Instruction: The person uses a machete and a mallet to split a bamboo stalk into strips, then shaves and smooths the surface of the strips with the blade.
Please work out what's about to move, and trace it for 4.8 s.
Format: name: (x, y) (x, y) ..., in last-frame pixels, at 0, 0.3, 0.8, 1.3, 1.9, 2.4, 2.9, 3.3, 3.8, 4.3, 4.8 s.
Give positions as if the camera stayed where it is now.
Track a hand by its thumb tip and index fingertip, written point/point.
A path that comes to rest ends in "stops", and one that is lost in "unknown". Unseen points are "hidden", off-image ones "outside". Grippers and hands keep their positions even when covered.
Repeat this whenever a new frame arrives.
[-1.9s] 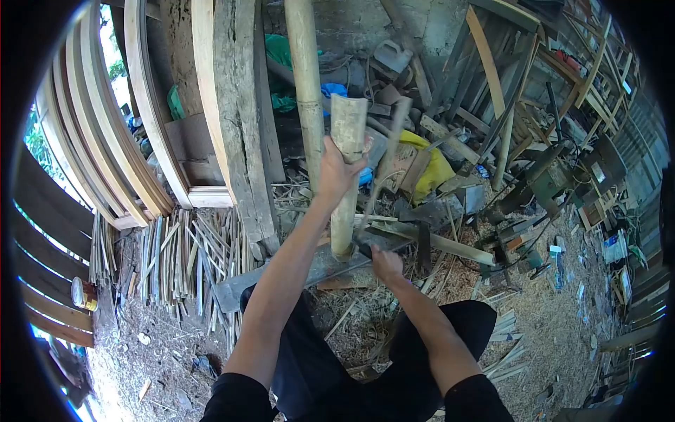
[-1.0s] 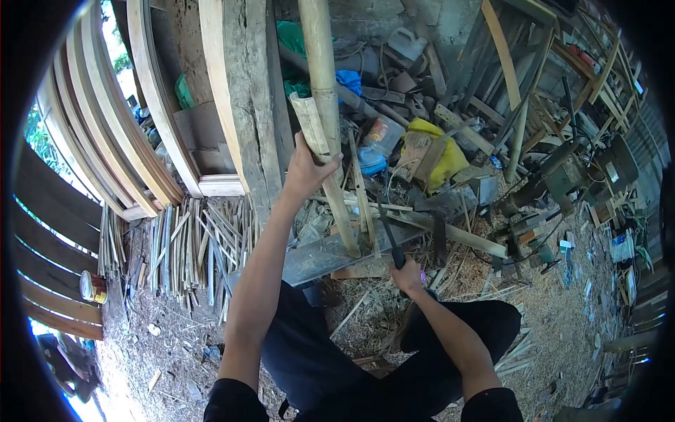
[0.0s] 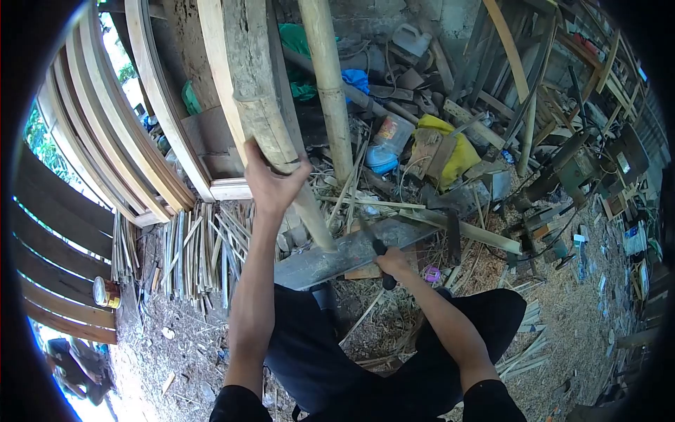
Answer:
split bamboo section: (289, 177) (326, 169) (374, 169) (394, 175) (389, 183) (390, 184) (389, 183) (390, 183) (387, 184) (392, 180) (396, 177)
machete with black handle: (374, 243) (386, 216) (444, 132) (444, 122) (425, 125) (417, 123) (412, 122) (418, 119) (410, 120) (418, 109) (427, 111)
left hand: (305, 157)/(268, 137) (343, 157)/(306, 139) (388, 157)/(365, 140) (395, 167)/(393, 155) (397, 178)/(393, 152) (401, 183)/(397, 154) (402, 182)/(398, 153) (401, 184)/(399, 154) (399, 182)/(395, 152) (405, 177)/(402, 147) (410, 170)/(405, 148)
right hand: (374, 261)/(382, 263) (389, 233)/(393, 242) (450, 174)/(450, 182) (451, 188)/(456, 178) (434, 200)/(442, 180) (426, 199)/(436, 179) (424, 200)/(435, 178) (427, 198)/(439, 174) (421, 200)/(433, 175) (427, 198)/(442, 170) (436, 186)/(451, 163)

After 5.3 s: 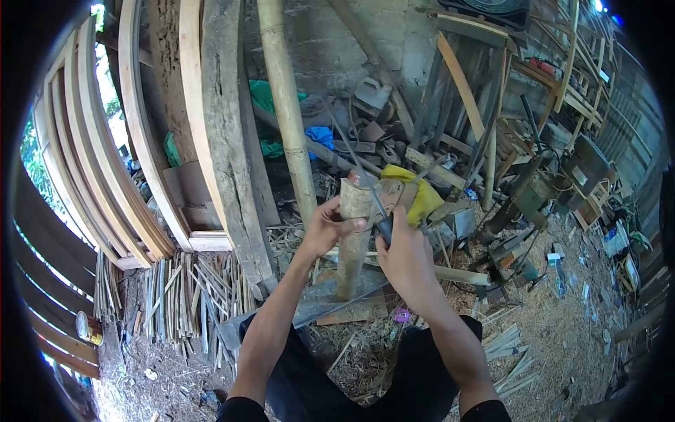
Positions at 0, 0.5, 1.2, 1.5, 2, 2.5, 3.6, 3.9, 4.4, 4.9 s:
split bamboo section: (353, 234) (347, 229) (343, 228) (344, 230) (342, 237) (340, 230) (322, 239) (333, 213) (314, 212) (338, 218)
machete with black handle: (365, 181) (362, 164) (351, 173) (354, 178) (337, 197) (346, 181) (341, 237) (348, 221) (333, 223) (352, 267)
thin bamboo strip: hidden hidden hidden hidden hidden hidden hidden (344, 199) (324, 200) (354, 212)
left hand: (365, 223)/(362, 205) (358, 223)/(354, 198) (352, 214)/(346, 199) (294, 131)/(289, 119) (335, 107)/(336, 112) (330, 98)/(322, 106) (300, 182)/(299, 181) (332, 176)/(311, 160) (321, 163)/(297, 165) (361, 181)/(333, 172)
right hand: (385, 238)/(400, 218) (377, 240)/(391, 215) (372, 232)/(386, 210) (375, 234)/(390, 210) (382, 243)/(390, 226) (392, 207)/(400, 195) (369, 259)/(370, 249) (357, 245)/(365, 233) (346, 239)/(349, 227) (346, 281)/(355, 274)

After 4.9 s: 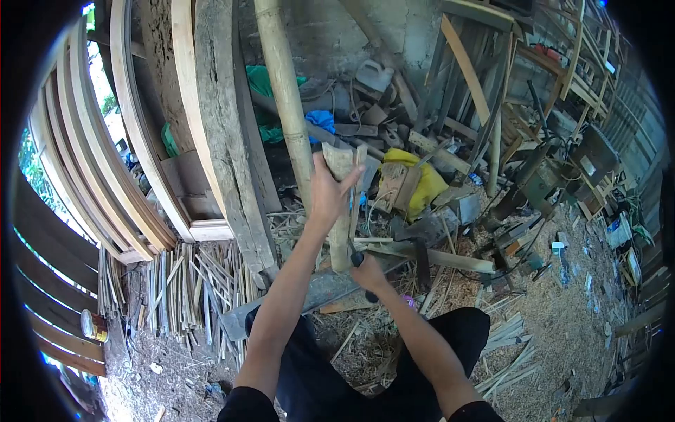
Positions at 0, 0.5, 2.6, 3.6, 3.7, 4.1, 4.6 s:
split bamboo section: (340, 206) (374, 116) (376, 194) (418, 170) (393, 198) (372, 202) (318, 205)
machete with black handle: (355, 254) (376, 196) (361, 261) (371, 212) (365, 260) (362, 271) (334, 279)
thin bamboo strip: (356, 197) (394, 105) (370, 193) (376, 196) (377, 197) (379, 198) (335, 196)
left hand: (364, 166)/(334, 157) (286, 153)/(267, 138) (311, 179)/(298, 176) (279, 168)/(279, 167) (289, 170)/(287, 167) (356, 206)/(323, 183) (326, 196)/(314, 191)
right hand: (350, 269)/(358, 261) (369, 211)/(378, 213) (361, 264)/(364, 263) (364, 252)/(368, 251) (361, 279)/(363, 279) (357, 291)/(361, 292) (340, 293)/(343, 288)

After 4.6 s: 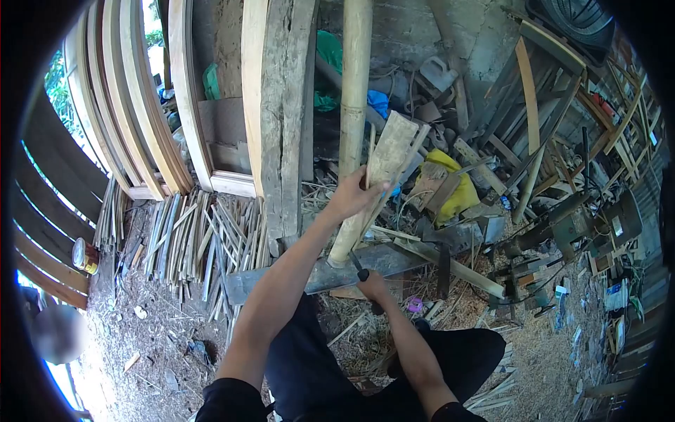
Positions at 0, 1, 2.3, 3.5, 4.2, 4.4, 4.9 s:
split bamboo section: (374, 188) (334, 184) (318, 164) (411, 225) (398, 221) stops
machete with black handle: (358, 266) (368, 248) (363, 262) (462, 185) (433, 188) (432, 184) (429, 193)
thin bamboo strip: (394, 184) (389, 205) stops
left hand: (388, 181)/(373, 172) (340, 174)/(334, 171) (325, 161)/(318, 159) (417, 238)/(421, 219) (403, 241)/(408, 229) (404, 241)/(408, 229) (399, 241)/(405, 231)
right hand: (360, 281)/(363, 277) (369, 282)/(374, 279) (364, 286)/(368, 289) (461, 256)/(469, 251) (439, 272)/(453, 264) (438, 270)/(452, 262) (433, 277)/(450, 263)

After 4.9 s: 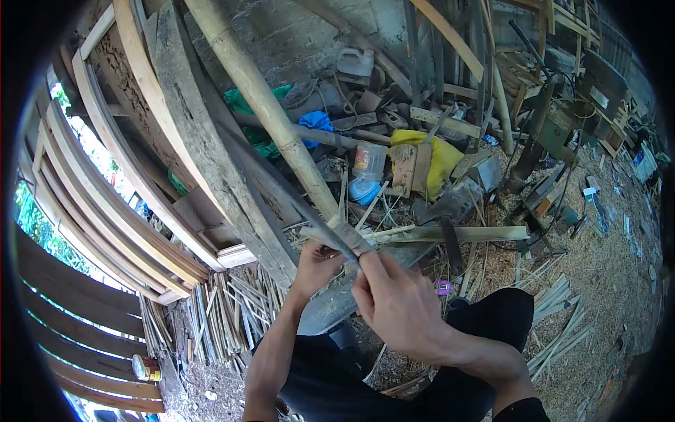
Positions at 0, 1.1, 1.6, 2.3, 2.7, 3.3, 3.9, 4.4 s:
split bamboo section: (337, 239) (345, 240) (340, 239) (342, 240) (341, 237) (347, 241) (348, 240) (353, 235)
machete with black handle: (308, 214) (317, 221) (316, 210) (311, 211) (312, 205) (302, 217) (305, 215) (335, 195)
left hand: (350, 254)/(351, 242) (354, 253)/(355, 241) (352, 255)/(352, 242) (354, 256)/(352, 241) (349, 250)/(341, 232) (322, 243)/(305, 231) (317, 240)/(303, 235) (350, 245)/(343, 228)
right hand: (357, 288)/(367, 267) (359, 288)/(369, 264) (360, 284)/(371, 270) (359, 285)/(365, 262) (360, 284)/(364, 259) (363, 289)/(367, 277) (364, 290)/(367, 278) (369, 263)/(380, 253)

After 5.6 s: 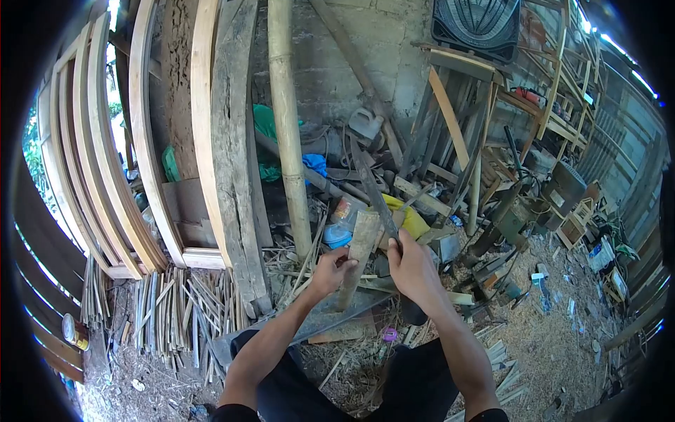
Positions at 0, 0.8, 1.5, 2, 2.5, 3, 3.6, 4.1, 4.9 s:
split bamboo section: (359, 255) (370, 246) (349, 240) (353, 244) (357, 243) (350, 238) (367, 246) (352, 252) (365, 254)
machete with black handle: (381, 205) (406, 208) (367, 245) (357, 285) (369, 295) (367, 288) (363, 303) (338, 305) (343, 298)
left hand: (355, 263)/(353, 258) (368, 258)/(362, 248) (348, 244)/(343, 241) (352, 220)/(348, 211) (365, 216)/(360, 210) (360, 209)/(354, 202) (375, 231)/(366, 217) (365, 256)/(346, 232) (340, 303)/(335, 296)
right hand: (394, 242)/(398, 239) (414, 230)/(420, 226) (374, 262)/(378, 260) (360, 290)/(364, 286) (367, 312)/(375, 314) (370, 304)/(379, 304) (355, 317)/(369, 308) (324, 324)/(340, 315) (329, 316)/(337, 309)

